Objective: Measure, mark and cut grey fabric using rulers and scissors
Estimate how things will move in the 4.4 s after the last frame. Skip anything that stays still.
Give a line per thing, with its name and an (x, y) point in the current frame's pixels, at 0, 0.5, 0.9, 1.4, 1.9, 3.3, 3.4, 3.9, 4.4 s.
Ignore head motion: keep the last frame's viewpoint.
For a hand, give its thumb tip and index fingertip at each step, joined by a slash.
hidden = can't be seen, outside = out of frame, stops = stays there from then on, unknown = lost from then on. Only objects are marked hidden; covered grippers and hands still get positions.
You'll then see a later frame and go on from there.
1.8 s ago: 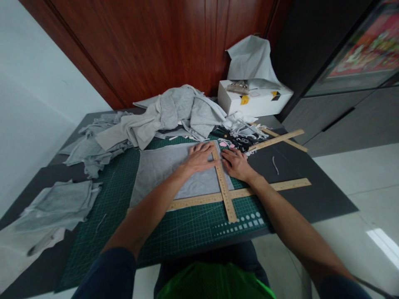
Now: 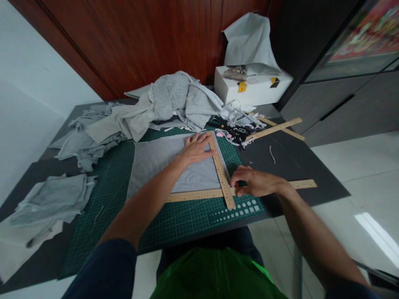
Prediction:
long wooden ruler: (218, 194) (219, 193) (219, 205) (220, 208) stops
left hand: (215, 151)/(213, 136) (216, 151)/(213, 136) (216, 151)/(213, 137) (215, 150)/(213, 137) (214, 152)/(210, 138) (213, 152)/(210, 138) (213, 152)/(210, 138) (215, 156)/(214, 145) (214, 158)/(215, 150)
right hand: (238, 196)/(235, 192) (240, 197)/(236, 191) (242, 200)/(236, 196) (236, 186)/(235, 187) (228, 155)/(223, 158) (220, 156)/(214, 151) (221, 155)/(214, 151) (229, 141)/(225, 140) (219, 134)/(218, 137)

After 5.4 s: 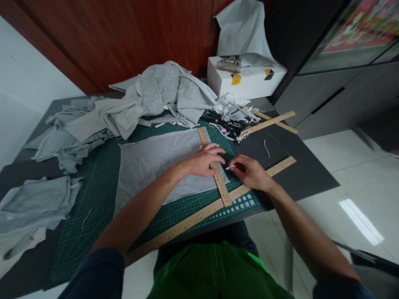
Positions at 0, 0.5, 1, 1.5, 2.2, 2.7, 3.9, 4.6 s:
short wooden ruler: (215, 166) (215, 166) (215, 166) (215, 166) (215, 166) (215, 166) (215, 166) (231, 138)
pink tailor's chalk: (230, 168) (229, 175) (227, 176) (228, 175) (229, 174) (226, 177) (220, 155) hidden
left hand: (214, 171)/(225, 167) (216, 174)/(222, 176) (216, 173)/(220, 179) (216, 173)/(222, 176) (216, 174)/(223, 177) (216, 173)/(221, 177) (202, 158)/(214, 153) (180, 165)/(182, 157)
right hand: (231, 167)/(229, 168) (228, 176)/(225, 179) (227, 176)/(224, 179) (228, 175)/(226, 179) (229, 175)/(226, 177) (228, 175)/(225, 179) (219, 155)/(217, 151) (230, 139)/(232, 135)

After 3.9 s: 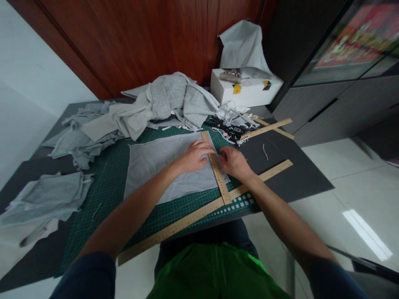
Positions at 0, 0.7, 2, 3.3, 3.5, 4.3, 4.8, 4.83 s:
long wooden ruler: (213, 205) (213, 205) (213, 205) (191, 179) (191, 180) (189, 182) stops
short wooden ruler: (216, 167) (232, 141) (224, 145) stops
pink tailor's chalk: (221, 157) hidden hidden hidden hidden (232, 154) stops
left hand: (205, 159)/(216, 154) (184, 165)/(186, 157) (170, 171)/(168, 167) (173, 187)/(172, 185) (171, 189)/(170, 188) (170, 176)/(177, 170) stops
right hand: (220, 156)/(219, 153) (231, 143)/(233, 138) (213, 158)/(208, 153) (230, 143)/(225, 140) (219, 157)/(214, 158) (238, 165)/(231, 163) (235, 172)/(229, 170) (235, 172)/(229, 170)

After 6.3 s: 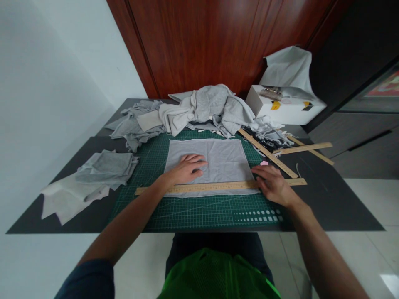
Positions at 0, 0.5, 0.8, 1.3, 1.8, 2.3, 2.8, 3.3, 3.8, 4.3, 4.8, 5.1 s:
left hand: (201, 171)/(208, 165) (188, 165)/(194, 159) (189, 165)/(195, 158) (189, 172)/(195, 166) (189, 173)/(194, 167) (189, 173)/(194, 167) (185, 174)/(192, 168) (181, 177)/(184, 172) (180, 176)/(185, 171) (180, 176)/(185, 170) (177, 173)/(180, 164) (177, 173)/(179, 164)
right hand: (258, 178)/(251, 172) (244, 167)/(237, 159) (244, 168)/(238, 159) (258, 178)/(252, 177) (261, 186)/(254, 181) (261, 187)/(255, 182) (259, 186)/(253, 182) (258, 184)/(253, 182) (266, 184)/(257, 180) (261, 181)/(254, 176) (253, 177)/(245, 172) (253, 176)/(245, 171)

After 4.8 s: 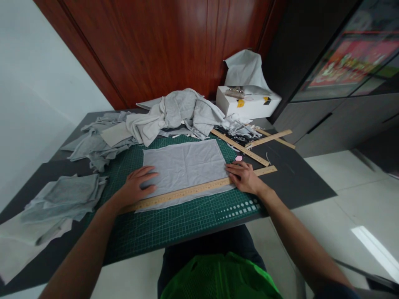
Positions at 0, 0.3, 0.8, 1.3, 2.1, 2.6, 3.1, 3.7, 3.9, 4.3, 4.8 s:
long wooden ruler: (197, 189) (198, 189) (198, 189) (200, 192) (197, 193) (200, 191) (200, 190) (200, 189) (201, 189) (202, 193) (204, 198)
left hand: (155, 186)/(158, 176) (155, 187)/(157, 176) (155, 187)/(158, 176) (151, 185)/(157, 178) (171, 196)/(174, 197) (174, 197)/(182, 202) (177, 204)/(181, 206) (153, 203)/(161, 198) (149, 207)/(158, 203) (149, 209)/(155, 208) (148, 215)/(155, 214)
right hand: (230, 175)/(224, 171) (231, 174)/(223, 170) (231, 174)/(224, 171) (229, 179)/(223, 176) (227, 182)/(224, 182) (230, 181)/(226, 182) (230, 181)/(227, 183) (241, 182)/(234, 178) (239, 180)/(233, 178) (242, 183)/(235, 180) (245, 189)/(239, 187)

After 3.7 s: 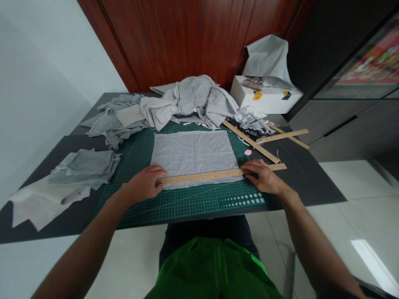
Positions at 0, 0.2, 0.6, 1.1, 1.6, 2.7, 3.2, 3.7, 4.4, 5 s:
long wooden ruler: (206, 176) (206, 176) (207, 180) (209, 185) stops
rectangular grey fabric piece: (194, 155) (194, 155) (194, 155) (194, 155) (194, 155) (194, 155) (194, 155) (193, 157) (193, 146) (192, 145)
left hand: (160, 183)/(168, 180) (157, 186)/(165, 184) (156, 188)/(163, 188) (155, 192)/(161, 193) (156, 191)/(162, 192) (162, 183)/(168, 177) (177, 144)/(180, 139) (165, 135)/(168, 137) (163, 123)/(165, 125) (162, 143)/(165, 144)
right hand: (246, 174)/(240, 169) (245, 173)/(239, 170) (247, 175)/(241, 172) (250, 181)/(244, 178) (249, 180)/(245, 180) (240, 174)/(235, 171) (222, 139)/(219, 138) (223, 134)/(221, 135) (223, 123)/(221, 123) (238, 141)/(235, 140)

